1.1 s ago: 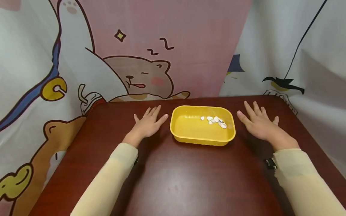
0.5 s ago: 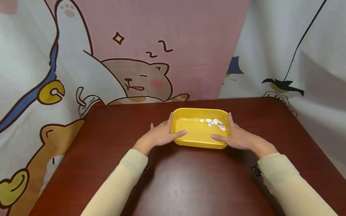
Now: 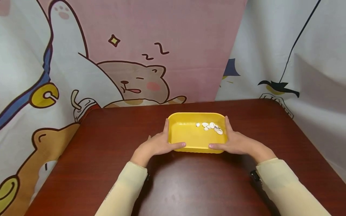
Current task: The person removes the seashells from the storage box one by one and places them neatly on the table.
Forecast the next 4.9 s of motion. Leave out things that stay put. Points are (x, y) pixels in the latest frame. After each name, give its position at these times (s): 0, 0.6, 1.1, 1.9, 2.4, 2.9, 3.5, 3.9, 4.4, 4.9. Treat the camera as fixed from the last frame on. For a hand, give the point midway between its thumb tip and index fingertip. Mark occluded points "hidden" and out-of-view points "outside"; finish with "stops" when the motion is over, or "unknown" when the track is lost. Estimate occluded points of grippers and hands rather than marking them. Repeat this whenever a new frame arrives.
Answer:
large white seashell: (205, 125) (205, 125) (205, 125) (205, 125) (203, 126) (202, 128) (196, 125) (185, 156) (181, 170) (179, 171)
right hand: (223, 131) (222, 133) (223, 133) (212, 113) (206, 124) (205, 131) (199, 125) (188, 155) (184, 172) (181, 174)

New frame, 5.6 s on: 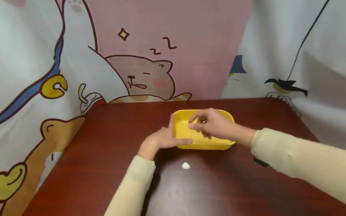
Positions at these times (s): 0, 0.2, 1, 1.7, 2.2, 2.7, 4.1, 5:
small white seashell: hidden hidden hidden (200, 125) (200, 125) (198, 126) (195, 168) (193, 167)
right hand: (194, 129) (207, 116) (205, 119) (204, 128) (204, 128) (200, 128) (198, 169) (196, 126)

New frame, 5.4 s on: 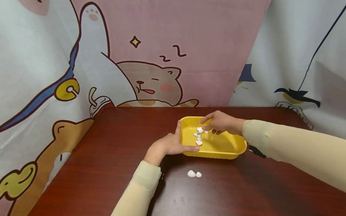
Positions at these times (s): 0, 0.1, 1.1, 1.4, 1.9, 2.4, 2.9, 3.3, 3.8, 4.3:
large white seashell: (201, 130) (201, 130) (204, 128) (206, 123) (209, 119) (210, 132) (207, 164) (209, 174) stops
right hand: (205, 127) (205, 129) (207, 132) (209, 125) (211, 122) (212, 134) (209, 165) (210, 175) (209, 177) (204, 155)

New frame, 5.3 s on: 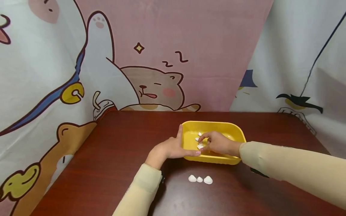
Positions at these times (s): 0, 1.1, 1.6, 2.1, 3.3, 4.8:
medium white seashell: (200, 146) (212, 132) (210, 142) (215, 171) (217, 181) (218, 182)
right hand: (203, 148) (214, 135) (213, 146) (217, 174) (219, 183) (200, 136)

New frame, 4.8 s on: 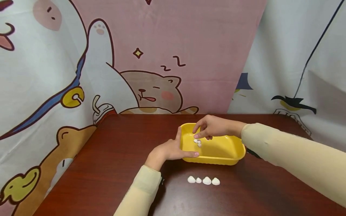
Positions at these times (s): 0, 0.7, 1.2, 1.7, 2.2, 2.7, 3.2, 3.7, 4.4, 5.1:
small white seashell: (196, 141) (196, 141) (196, 141) (194, 142) (190, 143) (190, 143) (189, 142) (202, 138) (222, 175) (224, 181)
right hand: (198, 137) (197, 137) (201, 142) (199, 144) (193, 145) (193, 146) (192, 144) (206, 141) (225, 179) (228, 184)

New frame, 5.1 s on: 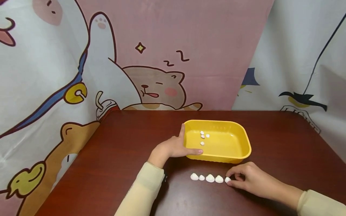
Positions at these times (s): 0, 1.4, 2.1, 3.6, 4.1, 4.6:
tiny white and dark seashell: (203, 136) (203, 136) (202, 137) (208, 134) (223, 137) (227, 147)
right hand: (232, 182) (206, 138) (205, 138) (214, 136) (231, 139) (242, 145)

